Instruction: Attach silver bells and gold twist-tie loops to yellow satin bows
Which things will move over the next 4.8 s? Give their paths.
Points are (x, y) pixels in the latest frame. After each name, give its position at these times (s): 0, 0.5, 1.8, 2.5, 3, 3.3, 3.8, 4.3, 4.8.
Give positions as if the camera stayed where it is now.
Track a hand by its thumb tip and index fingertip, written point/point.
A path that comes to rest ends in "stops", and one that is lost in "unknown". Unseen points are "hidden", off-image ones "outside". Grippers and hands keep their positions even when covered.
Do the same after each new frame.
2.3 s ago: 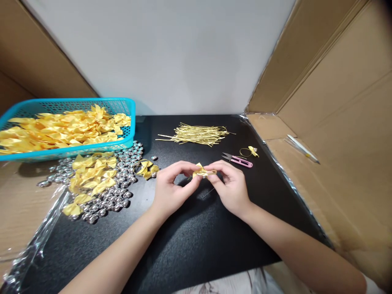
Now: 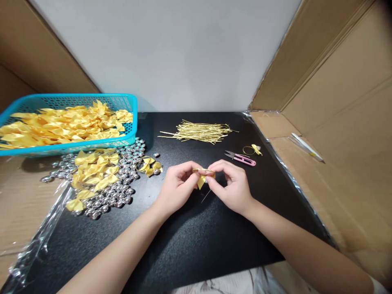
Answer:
yellow satin bow with silver bell and gold twist tie: (202, 178) (203, 176) (195, 166) (208, 182) (206, 183) (203, 183) (206, 187) stops
left hand: (201, 174)/(206, 179) (201, 171)/(210, 172) (189, 163)/(198, 161) (201, 175)/(211, 179) (200, 178)/(210, 181) (199, 177)/(205, 185) (202, 180)/(206, 189) (200, 183)/(213, 182) (199, 186)/(213, 177)
right hand: (208, 176)/(209, 180) (209, 176)/(206, 178) (228, 151)/(218, 149) (224, 146)/(215, 150) (210, 166)/(203, 162) (206, 174)/(197, 175) (204, 177)/(206, 177) (206, 176)/(203, 175) (206, 178)/(208, 172)

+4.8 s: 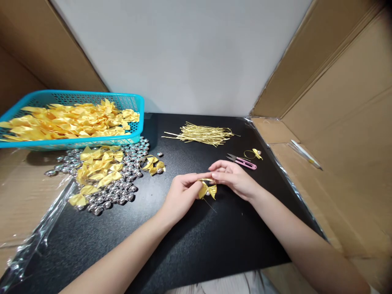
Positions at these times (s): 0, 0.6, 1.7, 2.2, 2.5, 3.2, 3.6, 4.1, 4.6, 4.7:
yellow satin bow with silver bell and gold twist tie: (208, 189) (202, 180) (202, 182) (203, 181) (204, 183) (203, 181) (205, 183) (204, 184) (208, 188) (204, 184)
left hand: (202, 186)/(215, 179) (192, 176)/(206, 166) (197, 177)/(209, 171) (196, 177)/(208, 170) (196, 178)/(208, 170) (195, 179)/(204, 164) (197, 178)/(207, 166) (198, 177)/(207, 166) (199, 183)/(216, 171) (196, 178)/(209, 166)
right hand: (209, 179)/(211, 172) (192, 213)/(197, 208) (211, 181)/(209, 185) (222, 188)/(224, 193) (216, 185)/(219, 191) (216, 182)/(219, 193) (217, 174)/(216, 177) (211, 179)/(211, 186) (219, 174)/(227, 183) (219, 179)/(224, 186)

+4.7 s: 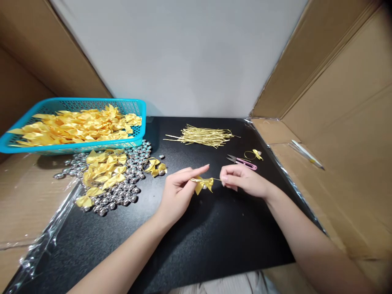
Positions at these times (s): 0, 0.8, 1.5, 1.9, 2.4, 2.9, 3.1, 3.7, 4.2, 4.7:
yellow satin bow with silver bell and gold twist tie: (204, 185) (198, 177) (194, 176) (192, 173) (191, 173) (197, 175) (199, 176) (194, 171) (187, 167) (196, 172)
left hand: (196, 179)/(209, 167) (191, 172)/(200, 162) (186, 170)/(197, 159) (186, 169)/(192, 157) (185, 169)/(190, 155) (190, 171)/(199, 161) (193, 172)/(202, 164) (187, 170)/(196, 165) (179, 166)/(185, 159) (188, 171)/(195, 164)
right hand: (219, 180)/(224, 186) (229, 195)/(227, 191) (229, 187)/(232, 186) (211, 182)/(215, 182) (207, 194)/(203, 195) (221, 191)/(219, 190) (216, 192)/(214, 192) (213, 182)/(215, 176) (205, 186)/(209, 183) (210, 179)/(212, 177)

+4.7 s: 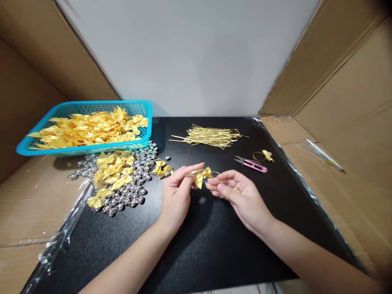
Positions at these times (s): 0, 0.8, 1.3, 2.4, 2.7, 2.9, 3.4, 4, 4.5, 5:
yellow satin bow with silver bell and gold twist tie: (203, 176) (204, 177) (199, 174) (209, 184) (210, 185) (209, 183) (212, 188) stops
left hand: (194, 174)/(202, 166) (196, 176)/(208, 178) (191, 173)/(199, 171) (201, 181)/(209, 178) (202, 182)/(210, 181) (202, 180)/(207, 179) (201, 187)/(209, 187) (206, 187)/(207, 192) stops
right hand: (217, 184)/(219, 180) (220, 182)/(214, 187) (216, 188)/(214, 192) (238, 169)/(234, 170) (243, 166)/(238, 167) (240, 168)/(235, 169) (240, 181)/(239, 192) (227, 188)/(223, 189) (222, 188)/(220, 189) (220, 193)/(218, 196)

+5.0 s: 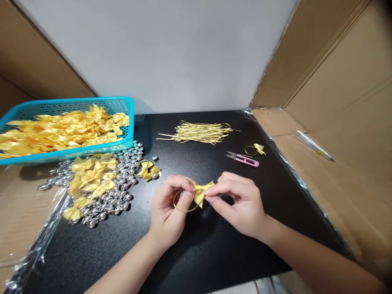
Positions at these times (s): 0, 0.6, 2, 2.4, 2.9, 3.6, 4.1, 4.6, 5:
left hand: (193, 190)/(193, 194) (191, 191)/(190, 195) (195, 188)/(191, 193) (194, 189)/(189, 193) (194, 185)/(194, 194) (205, 193)/(204, 192) stops
right hand: (209, 194)/(205, 199) (209, 200)/(204, 206) (210, 186)/(210, 193) (210, 190)/(208, 197) (208, 189)/(207, 194) (211, 188)/(212, 193) (213, 186)/(210, 191) (213, 183)/(211, 189) (215, 183)/(215, 190)

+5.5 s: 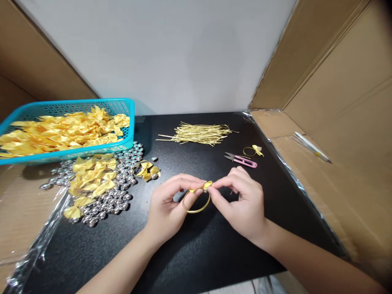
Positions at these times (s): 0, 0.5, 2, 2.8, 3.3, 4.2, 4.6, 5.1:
yellow satin bow with silver bell and gold twist tie: (203, 189) (204, 187) (203, 187) (206, 195) (206, 192) (194, 176) (200, 182) (194, 175)
left hand: (200, 191)/(204, 192) (203, 191)/(205, 193) (198, 192)/(205, 189) (210, 195)/(210, 198) (209, 193)/(208, 196) (195, 177)/(195, 176) (199, 184)/(202, 183) (195, 175)/(194, 172)
right hand: (213, 185)/(214, 193) (212, 181)/(213, 189) (212, 188)/(213, 196) (220, 181)/(210, 194) (220, 186)/(203, 190) (207, 188)/(212, 201) (199, 210)/(206, 226) (195, 204)/(187, 207)

